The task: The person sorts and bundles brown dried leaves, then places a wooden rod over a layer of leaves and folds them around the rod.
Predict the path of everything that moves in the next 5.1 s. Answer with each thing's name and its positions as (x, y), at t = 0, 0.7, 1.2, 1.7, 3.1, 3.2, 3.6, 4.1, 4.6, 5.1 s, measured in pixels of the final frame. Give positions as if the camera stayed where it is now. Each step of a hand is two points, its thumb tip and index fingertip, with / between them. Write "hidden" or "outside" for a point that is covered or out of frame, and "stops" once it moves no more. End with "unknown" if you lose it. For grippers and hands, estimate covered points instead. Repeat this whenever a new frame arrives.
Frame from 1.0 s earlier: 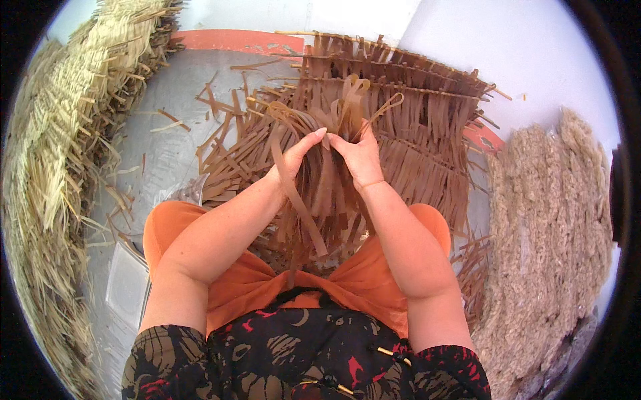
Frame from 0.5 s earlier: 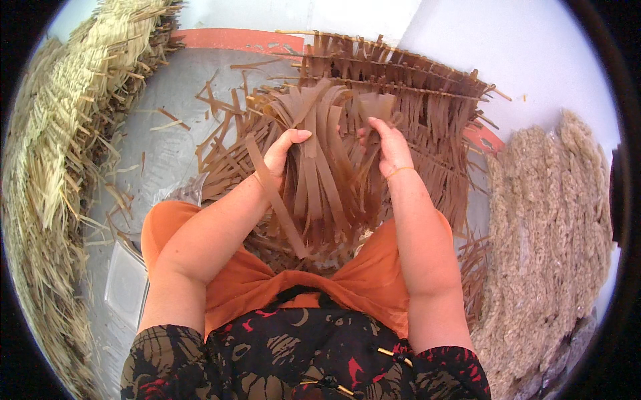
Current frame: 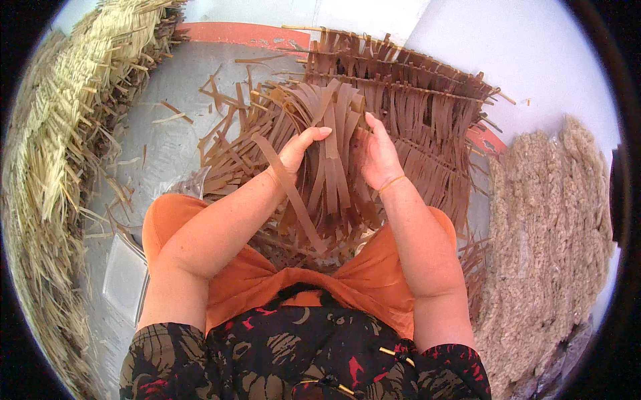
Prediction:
bundle of brown leaf strips: (327, 155) (324, 165) (327, 173) (325, 172) (231, 181) (225, 187) (223, 207) (222, 208) (215, 205) (210, 196)
clear plastic bag: (186, 186) (186, 186) (186, 186) (186, 186) (177, 202) (173, 203) (170, 193) (169, 188) (171, 192) (181, 194)
single brown leaf strip: (290, 192) (305, 186) (291, 183) hidden hidden hidden hidden hidden hidden hidden
left hand: (325, 128)/(339, 132) (331, 118)/(333, 117) (299, 127)/(326, 130) (289, 128)/(315, 132) (205, 196)/(201, 191) (194, 189)/(196, 189) (185, 177)/(190, 174) (196, 179)/(199, 173) (209, 185)/(210, 180) (182, 178)/(180, 173)
right hand: (366, 112)/(339, 118) (329, 148)/(327, 136) (319, 162)/(327, 146) (313, 160)/(328, 141) (225, 194)/(233, 161) (223, 201)/(231, 168) (232, 219)/(226, 190) (216, 204)/(209, 196) (233, 215)/(217, 181) (220, 201)/(209, 172)

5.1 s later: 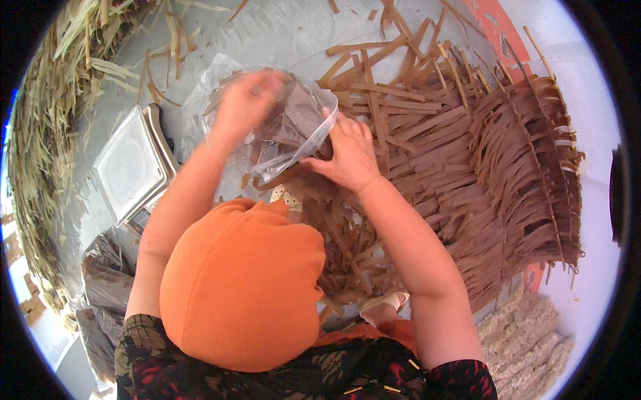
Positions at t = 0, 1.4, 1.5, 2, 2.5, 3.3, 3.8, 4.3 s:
loose bunch of brown leaf scraps: (346, 250) (346, 250) (346, 250) (346, 250) (346, 236) (382, 258) (386, 255) (374, 260)
small handful of brown leaf strips: hidden hidden hidden hidden hidden (418, 201) (418, 206) (494, 209)
left hand: (277, 88)/(277, 76) (258, 178)/(252, 169) (266, 185)/(260, 176) (347, 212)/(336, 216) (344, 227)/(322, 206) (383, 231)/(379, 212) (381, 252)/(380, 223) (373, 248)/(372, 219)
right hand: (312, 161)/(327, 112) (356, 174)/(364, 129) (363, 179)/(371, 138) (429, 229)/(431, 222) (362, 222)/(372, 205) (401, 250)/(403, 240) (413, 205)/(429, 208) (491, 207)/(492, 205)

